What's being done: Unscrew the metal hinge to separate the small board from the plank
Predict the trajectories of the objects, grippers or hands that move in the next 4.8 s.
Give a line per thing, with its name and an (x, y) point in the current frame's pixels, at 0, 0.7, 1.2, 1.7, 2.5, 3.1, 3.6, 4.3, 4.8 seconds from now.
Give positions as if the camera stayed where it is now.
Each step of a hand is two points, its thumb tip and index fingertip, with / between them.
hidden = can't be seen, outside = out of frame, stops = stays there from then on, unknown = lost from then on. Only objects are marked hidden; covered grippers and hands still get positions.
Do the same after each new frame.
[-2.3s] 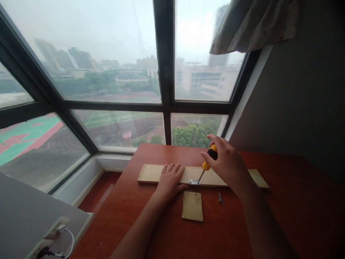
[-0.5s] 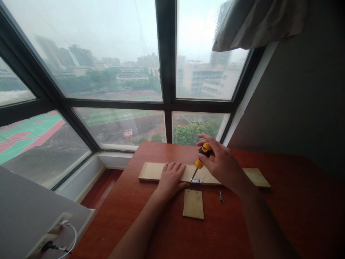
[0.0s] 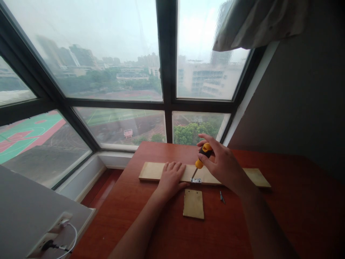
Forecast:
left hand: (189, 185)/(187, 167) (189, 186)/(187, 167) (189, 185)/(187, 167) (189, 185)/(188, 167) (189, 185)/(188, 166) (189, 186)/(188, 166) (190, 187)/(188, 166) (189, 184)/(192, 173) (190, 184)/(192, 173)
right hand: (201, 153)/(198, 137) (199, 152)/(200, 136) (197, 155)/(195, 139) (198, 154)/(196, 141) stops

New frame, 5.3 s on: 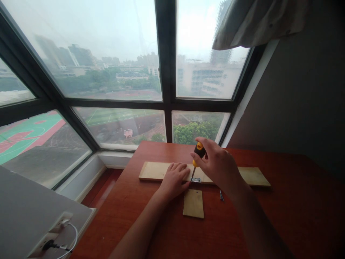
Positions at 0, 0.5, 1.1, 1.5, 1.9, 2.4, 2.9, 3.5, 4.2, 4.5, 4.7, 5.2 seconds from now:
left hand: (190, 183)/(192, 173) (188, 182)/(193, 174) (188, 181)/(192, 172) (187, 181)/(193, 175) (189, 180)/(194, 180) stops

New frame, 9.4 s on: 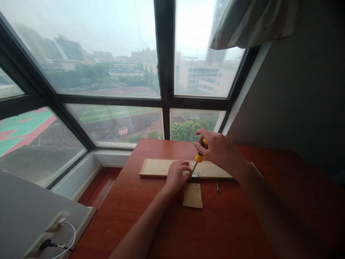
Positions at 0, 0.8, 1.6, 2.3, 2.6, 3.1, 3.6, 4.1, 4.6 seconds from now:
yellow and black screwdriver: (199, 156) (199, 156) (213, 153) (213, 159) (212, 161) (221, 157) (221, 163) (222, 164) (224, 163)
small metal screw: (191, 174) (191, 173) (190, 172) (191, 172) (191, 173) (192, 167) (199, 174) (206, 181) (214, 188)
left hand: (190, 174)/(193, 173) (191, 174)/(193, 173) (191, 172)/(192, 171) (190, 172)/(193, 171) (191, 173)/(193, 173) (191, 169)/(193, 169) (212, 190)/(213, 191) (215, 190)/(214, 191) (194, 172)/(197, 171)
right hand: (197, 143)/(195, 136) (198, 145)/(197, 134) (221, 145)/(220, 141) (218, 152)/(220, 151) (218, 153)/(220, 152) (230, 150)/(233, 149) (236, 159)/(236, 162) (237, 161)/(237, 164) (240, 160)/(240, 163)

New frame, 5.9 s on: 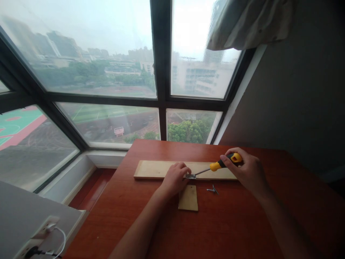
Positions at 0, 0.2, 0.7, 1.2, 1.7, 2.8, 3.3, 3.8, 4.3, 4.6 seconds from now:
yellow and black screwdriver: (216, 165) (210, 162) (202, 158) (202, 159) (203, 159) (204, 159) (204, 159) (205, 158) (203, 158) (202, 158)
left hand: (187, 179)/(190, 175) (187, 179)/(191, 175) (187, 178)/(190, 176) (187, 178)/(191, 176) (187, 179)/(190, 175) (185, 172)/(188, 172) (183, 171)/(184, 171) stops
right hand: (221, 157)/(226, 158) (210, 153)/(218, 153) (197, 145)/(209, 146) (199, 148)/(203, 148) (199, 146)/(201, 144) (204, 147)/(201, 143) (206, 146)/(202, 144) (207, 148)/(202, 142) (205, 150)/(200, 143) (200, 146)/(201, 143)

